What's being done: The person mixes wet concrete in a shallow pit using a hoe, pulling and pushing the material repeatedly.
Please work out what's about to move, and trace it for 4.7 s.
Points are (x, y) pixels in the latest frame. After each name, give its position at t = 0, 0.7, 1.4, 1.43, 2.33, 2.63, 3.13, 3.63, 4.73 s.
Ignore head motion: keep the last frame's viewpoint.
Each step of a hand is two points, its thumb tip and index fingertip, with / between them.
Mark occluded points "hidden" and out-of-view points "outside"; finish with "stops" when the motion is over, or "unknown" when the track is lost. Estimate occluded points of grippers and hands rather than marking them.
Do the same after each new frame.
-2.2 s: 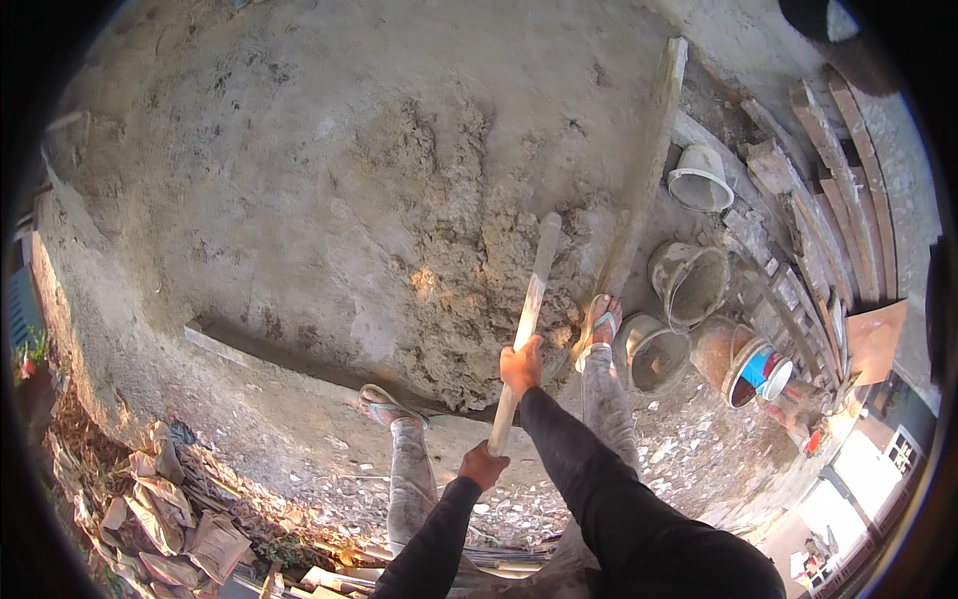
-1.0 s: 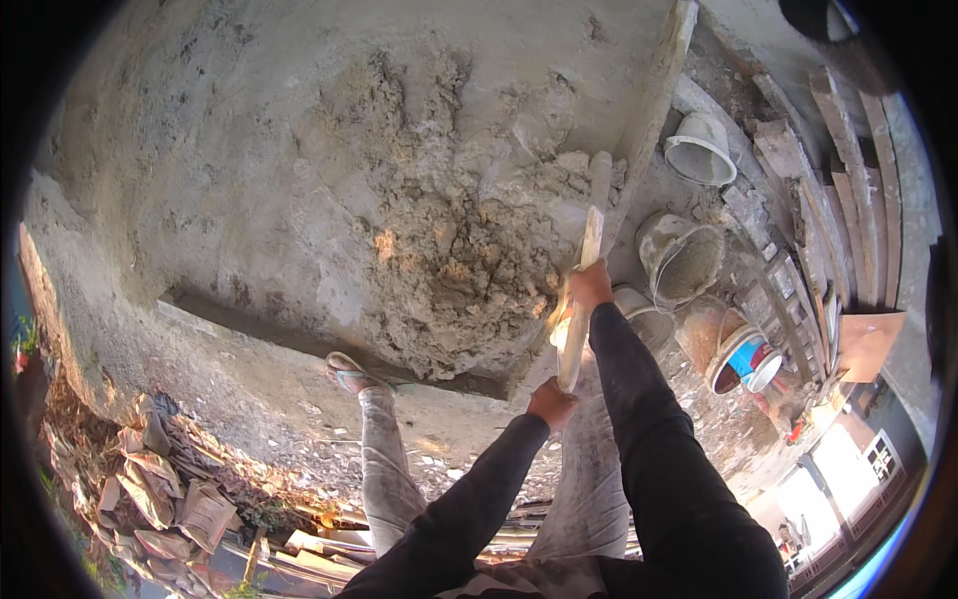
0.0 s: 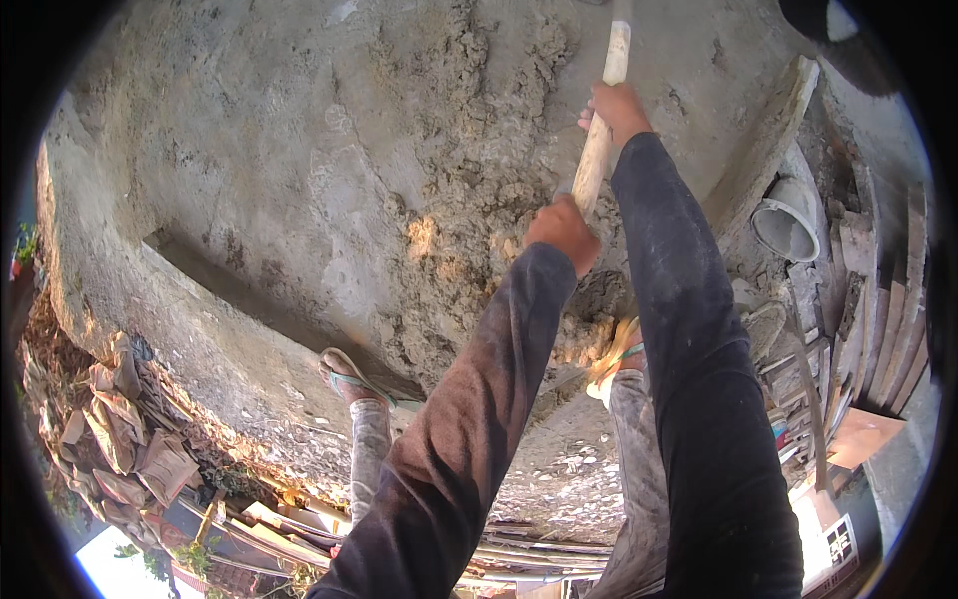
wooden-handled hoe: (611, 82) (559, 442) (491, 152) (491, 178) (490, 443) (556, 431) (739, 229) (523, 419) (699, 328)
left hand: (574, 232)/(563, 214) (484, 579)/(475, 568) (478, 315)/(470, 298) (476, 344)/(470, 327) (441, 562)/(437, 545) (491, 578)/(482, 558) (700, 384)/(693, 385) (460, 561)/(449, 546) (611, 497)/(597, 485)
right hand: (590, 94)/(594, 100) (521, 479)/(540, 473) (477, 162)/(502, 155) (475, 193)/(501, 182) (476, 470)/(495, 472) (514, 488)/(535, 482) (707, 212)/(706, 215) (496, 420)/(512, 416) (676, 323)/(679, 318)

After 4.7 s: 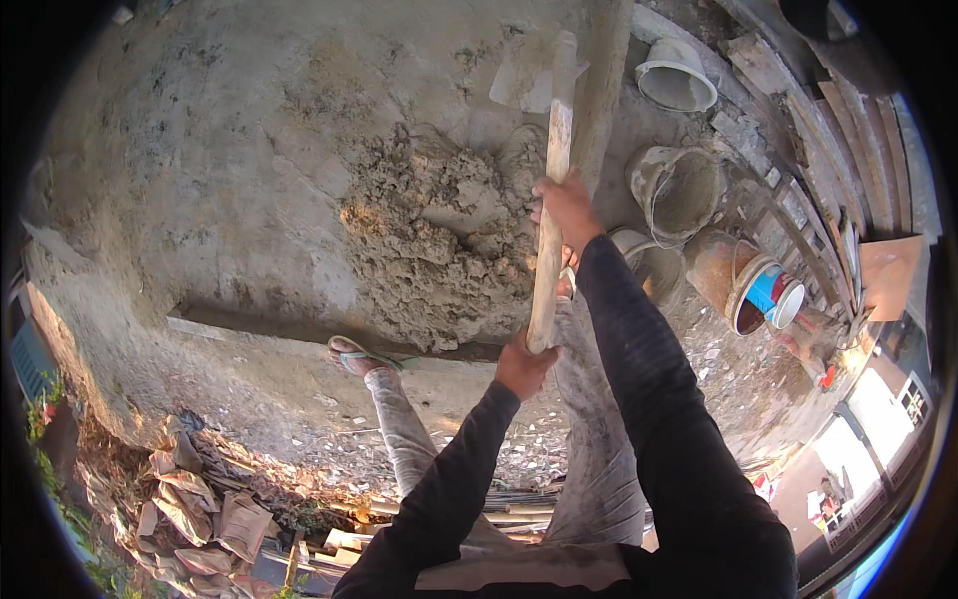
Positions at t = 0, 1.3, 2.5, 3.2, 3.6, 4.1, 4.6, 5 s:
wooden-handled hoe: (557, 172) (647, 403) (518, 310) (628, 389) (658, 419) (657, 349) (531, 289) (505, 368)
left hand: (559, 350)/(546, 347) (553, 516)/(551, 476) (516, 422)/(503, 426) (672, 535)/(656, 522) (582, 543)/(586, 507) (542, 444)/(533, 427) (519, 421)/(509, 413) (516, 461)/(506, 466)
right hand: (538, 179)/(548, 178) (651, 361)/(648, 366) (502, 299)/(507, 297) (616, 356)/(612, 365) (654, 380)/(650, 383) (639, 344)/(640, 342) (513, 302)/(528, 298) (494, 357)/(498, 361)

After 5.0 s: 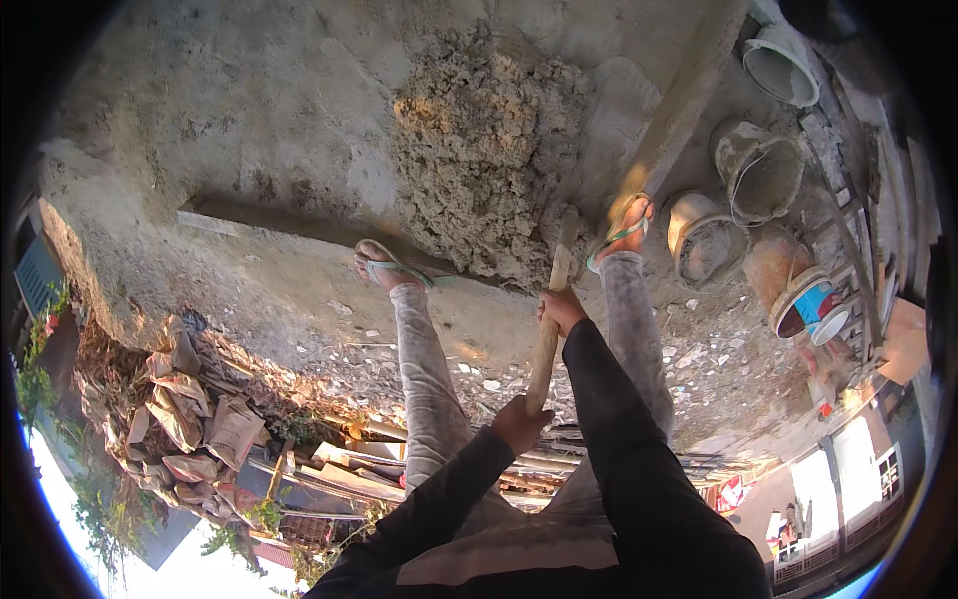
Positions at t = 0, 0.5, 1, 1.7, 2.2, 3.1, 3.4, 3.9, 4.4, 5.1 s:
wooden-handled hoe: (552, 307) (674, 351) (807, 328) (741, 153) (522, 175) (820, 342) (767, 263) (708, 219) (338, 221) (397, 314)
left hand: (548, 415)/(535, 418) (689, 514)/(671, 502) (707, 495)/(708, 450) (675, 318)/(667, 306) (550, 331)/(546, 336) (734, 505)/(736, 462) (658, 349)/(659, 318) (629, 394)/(614, 370) (445, 312)/(445, 316) (477, 437)/(477, 435)
right hand: (538, 291)/(542, 296) (643, 322)/(644, 333) (792, 302)/(787, 306) (710, 152)/(722, 156) (515, 180)/(532, 170) (808, 307)/(802, 308) (751, 245)/(749, 250) (679, 230)/(682, 233) (344, 229)/(356, 205) (415, 312)/(428, 308)

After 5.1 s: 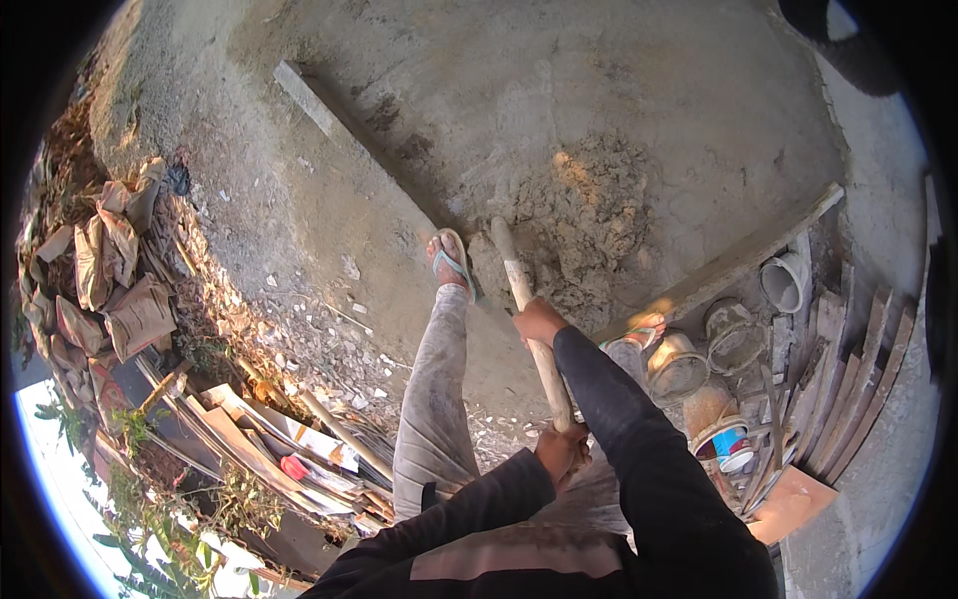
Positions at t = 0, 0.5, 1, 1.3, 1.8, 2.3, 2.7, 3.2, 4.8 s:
wooden-handled hoe: (531, 314) (717, 409) (725, 395) (727, 398) (668, 337) (699, 275) (662, 195) (649, 304) (686, 406)
left hand: (590, 428)/(587, 427) (711, 556)/(702, 538) (653, 416)/(659, 400) (652, 373)/(657, 358) (578, 428)/(573, 407) (653, 373)/(643, 357) (645, 285)/(637, 271) (688, 382)/(686, 351) (562, 497)/(559, 482)
right hand: (521, 319)/(530, 322) (714, 401)/(710, 408) (735, 391)/(730, 390) (737, 388)/(734, 388) (672, 355)/(672, 357) (708, 277)/(707, 282) (679, 187)/(670, 197) (671, 285)/(662, 284) (690, 469)/(693, 455)

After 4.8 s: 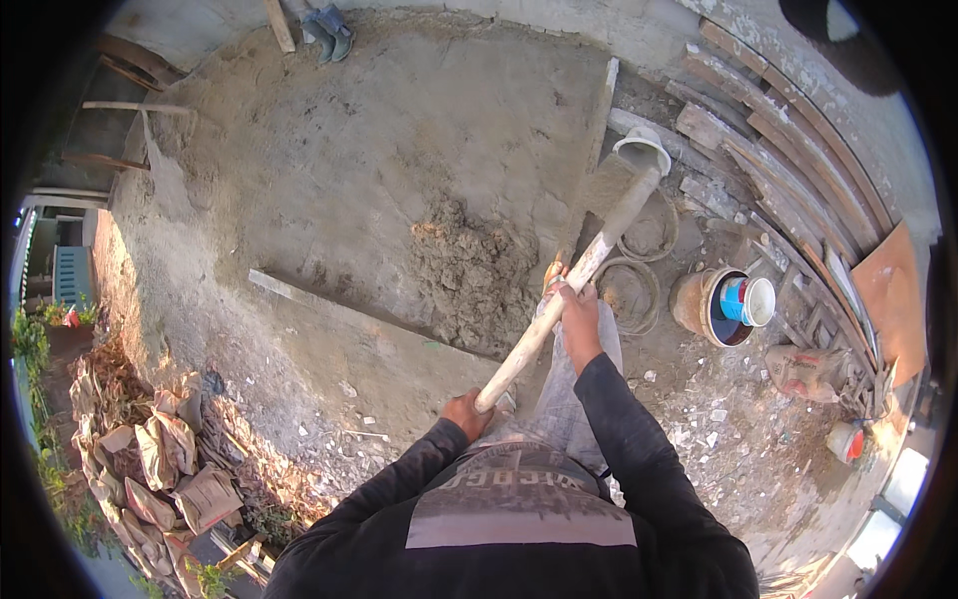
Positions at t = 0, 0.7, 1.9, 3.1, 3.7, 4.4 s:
wooden-handled hoe: (576, 279) (464, 273) (601, 233) hidden hidden hidden
small cement-caked bucket: (624, 297) (624, 297) (624, 297) (644, 408) (619, 525) hidden
wide cement-caked bucket: (645, 226) (645, 226) (645, 226) (632, 261) (695, 380) (774, 472)
left hand: (494, 409)/(483, 397) (493, 339)/(475, 324) (660, 259)/(660, 253) (631, 245)/(629, 236) (715, 376)/(709, 369) (793, 471)/(790, 470)
right hand: (561, 285)/(565, 279) (651, 543)/(660, 540) (655, 353)/(654, 358) (647, 413)/(634, 426) (624, 524)/(616, 524) (690, 561)/(684, 560)

